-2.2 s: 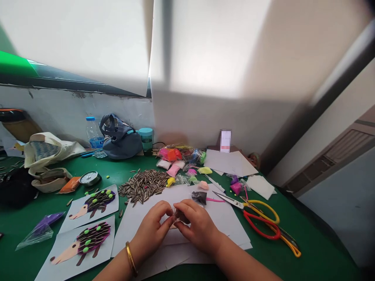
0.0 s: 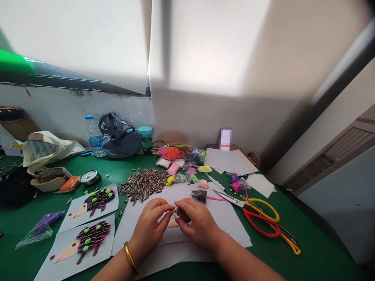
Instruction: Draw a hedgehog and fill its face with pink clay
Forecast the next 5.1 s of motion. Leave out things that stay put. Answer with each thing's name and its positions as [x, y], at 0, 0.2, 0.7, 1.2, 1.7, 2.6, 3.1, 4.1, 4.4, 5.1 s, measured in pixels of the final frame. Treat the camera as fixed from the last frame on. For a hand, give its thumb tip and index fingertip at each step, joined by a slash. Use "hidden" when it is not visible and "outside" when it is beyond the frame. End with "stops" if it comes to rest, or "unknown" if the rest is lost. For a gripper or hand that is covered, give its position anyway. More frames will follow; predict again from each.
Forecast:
bag of brown clay: [180, 213] [182, 213] [184, 210] [192, 192] [193, 189] [176, 209] [176, 206] [194, 189] [186, 194] [186, 196]
left hand: [171, 211]/[175, 209] [171, 211]/[175, 210] [167, 208]/[169, 210] [169, 209]/[171, 209] [171, 210]/[170, 214] [172, 209]/[172, 211] [167, 205]/[167, 213] [164, 203]/[168, 201] [168, 205]/[169, 205] [166, 205]/[171, 200]
right hand: [180, 219]/[174, 205] [181, 218]/[174, 204] [182, 215]/[177, 200] [192, 196]/[189, 186] [194, 191]/[190, 185] [179, 211]/[173, 205] [181, 208]/[175, 202] [196, 191]/[192, 185] [189, 195]/[187, 194] [185, 197]/[183, 197]

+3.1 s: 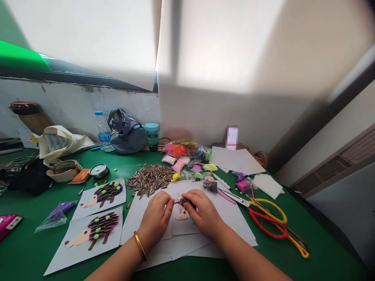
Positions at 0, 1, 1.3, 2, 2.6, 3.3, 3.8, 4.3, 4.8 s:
bag of brown clay: [182, 201] [199, 186] [192, 190] [191, 192] [196, 186] stops
tiny brown clay ball: hidden [173, 195] [175, 201] [174, 196] [176, 203] [176, 213] [177, 213] [178, 213] hidden
left hand: [174, 199]/[172, 208] [170, 197]/[174, 196] [174, 200]/[175, 200] [172, 200]/[177, 195] [175, 203]/[176, 207] [174, 212]/[177, 213] [176, 211]/[177, 214] [176, 213]/[180, 215] [175, 216]/[181, 216]
right hand: [186, 204]/[181, 198] [201, 188]/[198, 182] [194, 191]/[192, 190] [191, 193]/[189, 193] [204, 193]/[197, 189] [200, 208]/[193, 204] stops

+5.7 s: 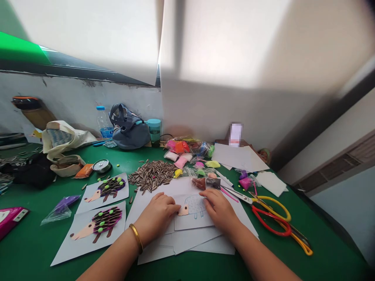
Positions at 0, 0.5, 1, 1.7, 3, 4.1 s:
left hand: [176, 212]/[181, 212] [173, 214]/[179, 216] [177, 230]/[182, 207] [173, 228]/[180, 219] outside/[215, 246] [179, 211]/[179, 213]

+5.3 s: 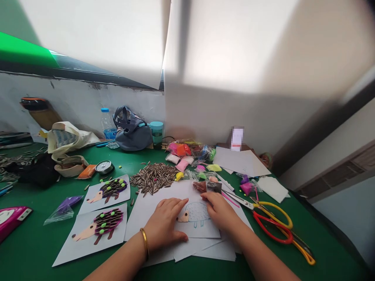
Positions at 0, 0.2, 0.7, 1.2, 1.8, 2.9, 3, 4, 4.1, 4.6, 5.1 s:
bag of black clay: [214, 187] [214, 187] [214, 187] [214, 187] [214, 187] [214, 188] [210, 190] [190, 208] [190, 208] [191, 208] [208, 192]
card with hedgehog outline drawing: [197, 219] [197, 219] [196, 219] [196, 219] [198, 220] [189, 230] [189, 230] [189, 230] [189, 230] [189, 230] [199, 221]
left hand: [186, 242]/[189, 200] [186, 252]/[192, 206] [184, 258]/[187, 204] [183, 253]/[185, 203] [185, 250]/[186, 206] [186, 235]/[185, 200] [185, 225]/[185, 198] [184, 210]/[184, 207] [183, 209]/[184, 209] [182, 208]/[184, 206] [184, 248]/[191, 205]
right hand: [210, 204]/[200, 197] [209, 201]/[200, 196] [206, 202]/[200, 199] [203, 201]/[197, 198] [203, 200]/[199, 196] [217, 193]/[212, 183] [214, 195]/[209, 186] [195, 211]/[188, 206] [195, 212]/[187, 207] [196, 212]/[189, 206] [214, 197]/[206, 187]

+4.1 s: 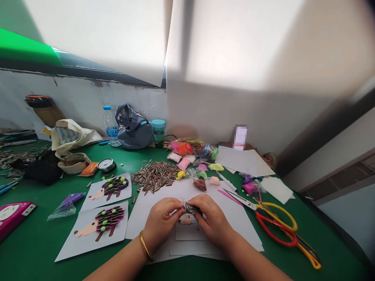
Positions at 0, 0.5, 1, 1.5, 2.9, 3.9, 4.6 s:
bag of black clay: [191, 208] [192, 208] [210, 191] stops
card with hedgehog outline drawing: [190, 229] [190, 229] [200, 221] [198, 217] [186, 213] stops
pink clay sculpting tool: [231, 198] [231, 198] [227, 195] [225, 194] [213, 207] [201, 232] [199, 235]
left hand: [184, 209]/[185, 208] [183, 207]/[185, 205] [185, 247]/[192, 204] [189, 242]/[191, 204] [180, 232]/[186, 199] [182, 228]/[186, 198] [182, 227]/[186, 199]
right hand: [196, 211]/[189, 206] [198, 212]/[190, 205] [216, 196]/[208, 187] [232, 195]/[228, 195] [207, 208]/[206, 205] [199, 230]/[193, 230] [198, 231]/[192, 230]

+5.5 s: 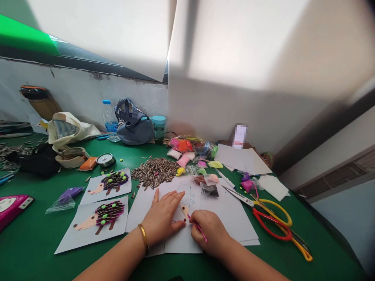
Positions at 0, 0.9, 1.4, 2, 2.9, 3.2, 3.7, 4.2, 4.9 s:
card with hedgehog outline drawing: [186, 207] [186, 207] [189, 204] [192, 206] [197, 205] [197, 204] [196, 212] stops
pink clay sculpting tool: [199, 229] [200, 229] [225, 190] [227, 196] stops
bag of magenta clay: [248, 185] [248, 185] [248, 185] [248, 185] [239, 183] [237, 182] [190, 199] [189, 197] [199, 198]
small bag of purple clay: [246, 176] [246, 176] [246, 176] [246, 176] [236, 175] [233, 175] [232, 176] [218, 174] [222, 174]
left hand: [182, 222]/[186, 194] [181, 222]/[186, 194] [180, 219]/[185, 192] [190, 231]/[190, 195] [181, 223]/[189, 193] [184, 221]/[188, 192] [184, 203]/[185, 199] [185, 200]/[182, 202] [188, 196]/[187, 196]
right hand: [198, 226]/[192, 225] [199, 227]/[192, 227] [222, 191]/[218, 185] [210, 207]/[200, 205] [237, 186]/[235, 178] [235, 184]/[233, 184] [201, 199]/[195, 190] [226, 179]/[218, 169] [194, 205]/[194, 191]

